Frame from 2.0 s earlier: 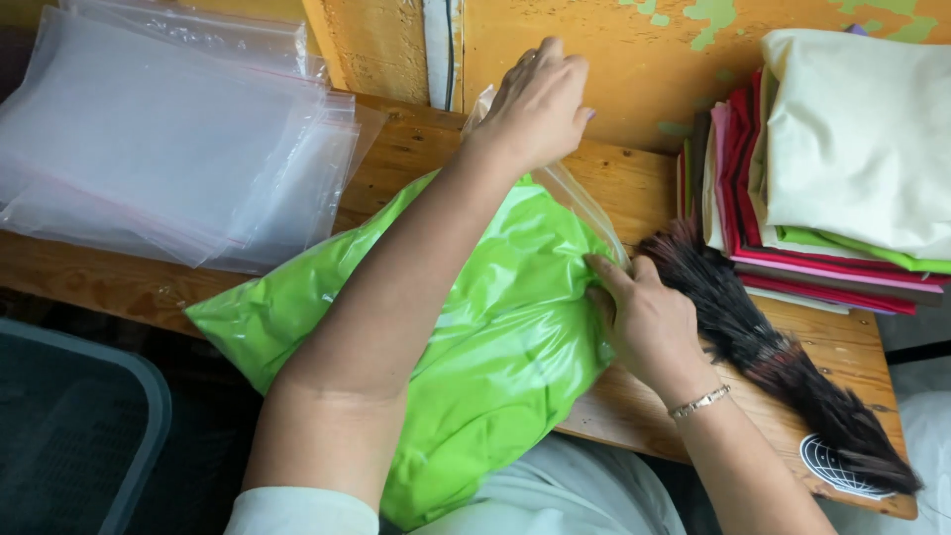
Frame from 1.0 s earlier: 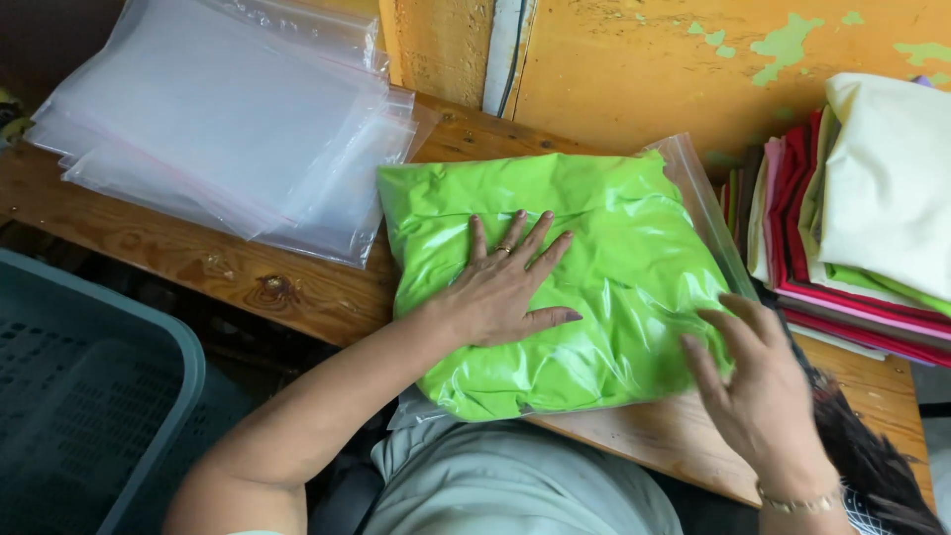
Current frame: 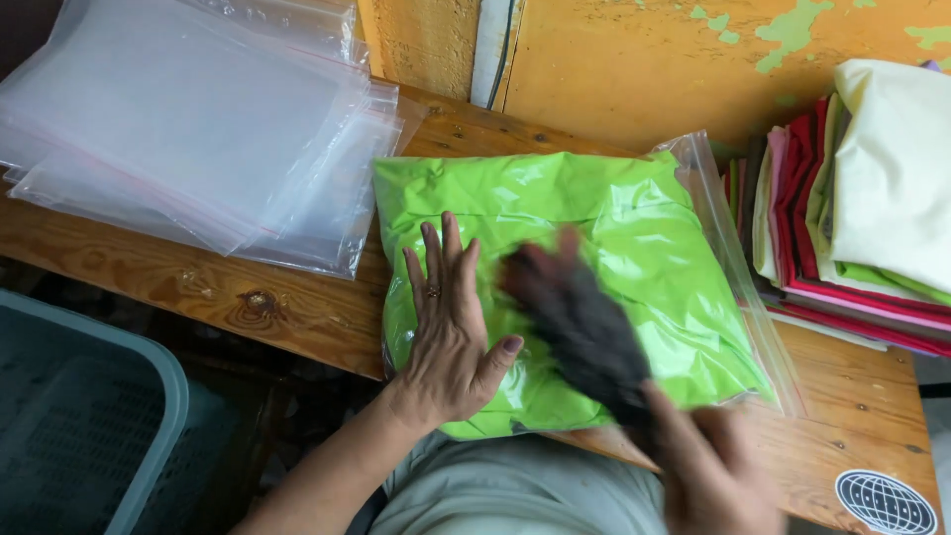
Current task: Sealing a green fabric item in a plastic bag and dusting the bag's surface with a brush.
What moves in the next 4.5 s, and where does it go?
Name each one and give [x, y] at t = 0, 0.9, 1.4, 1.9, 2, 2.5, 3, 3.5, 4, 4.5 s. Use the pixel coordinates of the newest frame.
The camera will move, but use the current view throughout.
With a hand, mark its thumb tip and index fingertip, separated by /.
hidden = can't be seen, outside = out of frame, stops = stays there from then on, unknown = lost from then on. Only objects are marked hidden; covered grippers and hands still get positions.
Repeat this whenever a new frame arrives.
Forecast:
clear zip bag with green fabric: [572, 285] [570, 288] [568, 287] [565, 281] [568, 281] [561, 280] [571, 281] [572, 288] [569, 299] [563, 306]
black feather duster: [617, 372] [646, 270] [569, 248] [636, 254] [644, 254] [692, 276] [664, 294] [604, 291] [587, 345] [732, 318]
left hand: [517, 344]/[474, 241] [536, 365]/[512, 260] [514, 393]/[473, 249] [529, 351]/[493, 244] [538, 345]/[503, 253] [516, 323]/[493, 245] [546, 361]/[509, 256] [534, 374]/[497, 289] [520, 388]/[493, 307] [522, 354]/[489, 307]
right hand: [635, 431]/[604, 384] [648, 284]/[627, 252] [576, 252]/[572, 238] [640, 260]/[620, 236] [660, 261]/[646, 251] [704, 298]/[701, 291] [686, 324]/[676, 312] [624, 313]/[611, 298] [614, 365]/[604, 356] [731, 340]/[749, 349]

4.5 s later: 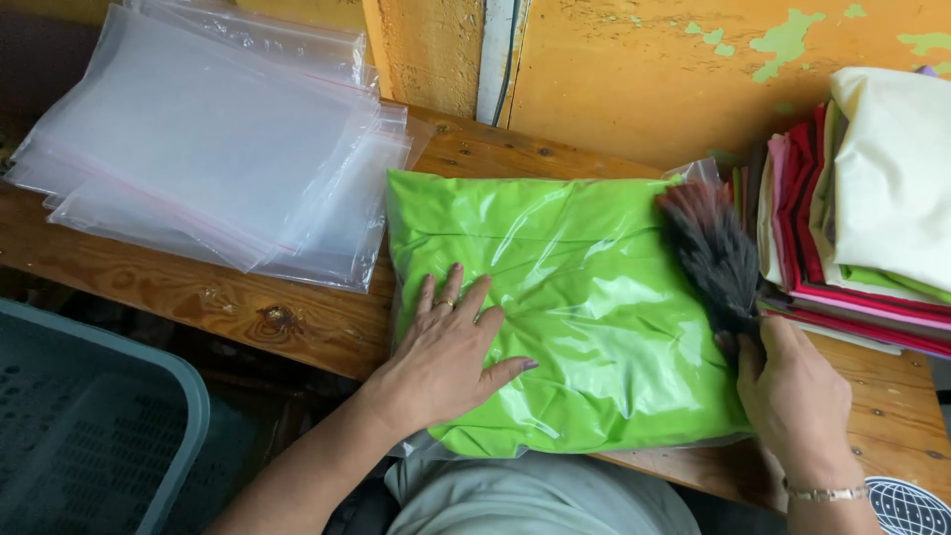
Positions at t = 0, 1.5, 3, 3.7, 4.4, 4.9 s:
clear zip bag with green fabric: [572, 312] [701, 224] [597, 297] [591, 305] [592, 314] [586, 319]
black feather duster: [739, 320] [747, 388] [569, 307] [622, 321] [642, 343] [629, 355]
left hand: [533, 359]/[500, 315] [655, 240]/[646, 273] [532, 323]/[520, 291] [496, 251]/[486, 189] [559, 304]/[552, 257] [548, 323]/[554, 267]
right hand: [740, 343]/[759, 352] [676, 323]/[685, 324] [571, 313]/[556, 277] [618, 334]/[614, 289] [643, 346]/[639, 297] [640, 381]/[630, 329]

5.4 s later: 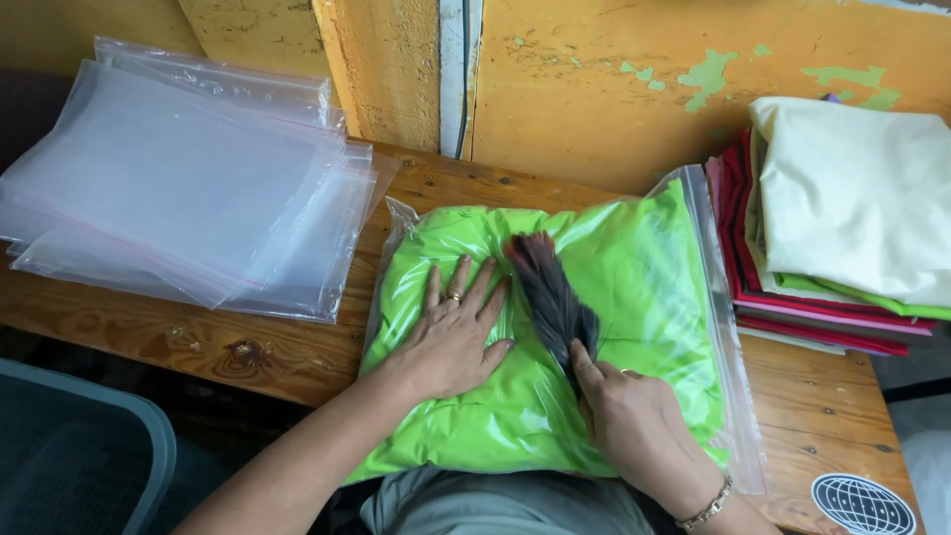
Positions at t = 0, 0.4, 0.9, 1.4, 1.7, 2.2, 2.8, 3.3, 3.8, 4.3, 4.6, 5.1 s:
clear zip bag with green fabric: [547, 339] [533, 341] [539, 342] [538, 344] [550, 342] [551, 340] [530, 349] [544, 334] [545, 339] [538, 335] stops
black feather duster: [582, 372] [676, 327] [685, 335] [677, 358] [563, 376] [525, 333] [685, 343] [614, 376] [565, 398] [588, 363] [603, 317] [540, 379]
left hand: [511, 341]/[505, 287] [502, 333]/[491, 276] [509, 330]/[498, 273] [491, 338]/[470, 302] [514, 376]/[486, 320] [519, 388]/[501, 341] [489, 372]/[480, 306] [496, 342]/[477, 285] [501, 349]/[482, 298] [502, 358]/[473, 295] [497, 362]/[472, 297] [492, 365]/[465, 317]
right hand: [599, 394]/[586, 347] [658, 326]/[660, 297] [669, 322]/[671, 305] [666, 351]/[667, 323] [568, 376]/[554, 331] [515, 326]/[506, 310] [680, 351]/[681, 330] [634, 413]/[621, 359] [588, 427]/[575, 372] [593, 366]/[570, 321] [607, 315]/[592, 284] [572, 415]/[536, 360]

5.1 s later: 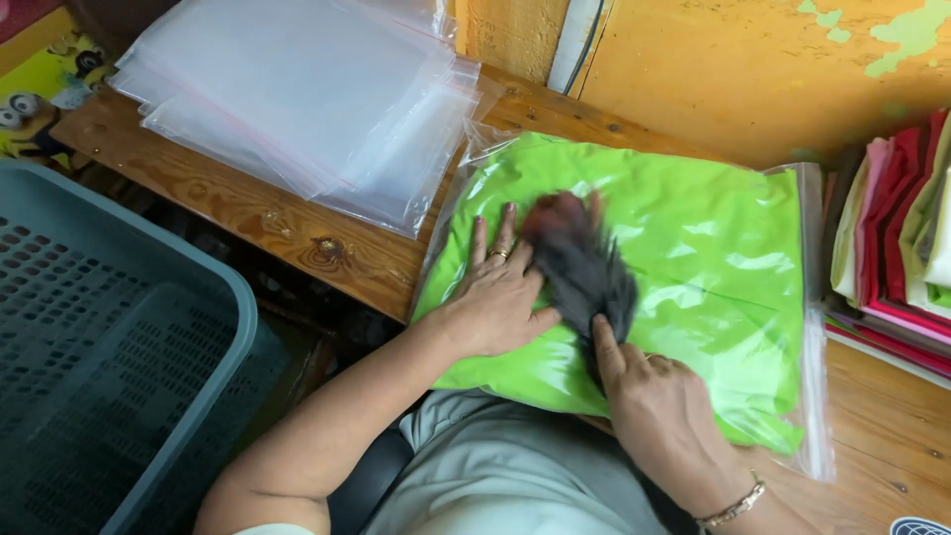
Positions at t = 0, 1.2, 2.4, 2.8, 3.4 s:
clear zip bag with green fabric: [627, 282] [618, 288] [614, 244] [592, 254] [597, 264]
black feather duster: [612, 334] [709, 405] [663, 427] [805, 351] [687, 217]
left hand: [569, 307]/[547, 254] [641, 202]/[614, 163] [509, 308]/[573, 263] [599, 318]/[597, 252] [543, 318]/[518, 252]
right hand: [638, 377]/[613, 314] [722, 475]/[733, 408] [636, 457]/[629, 414] [756, 330]/[724, 285] [683, 231]/[650, 191]

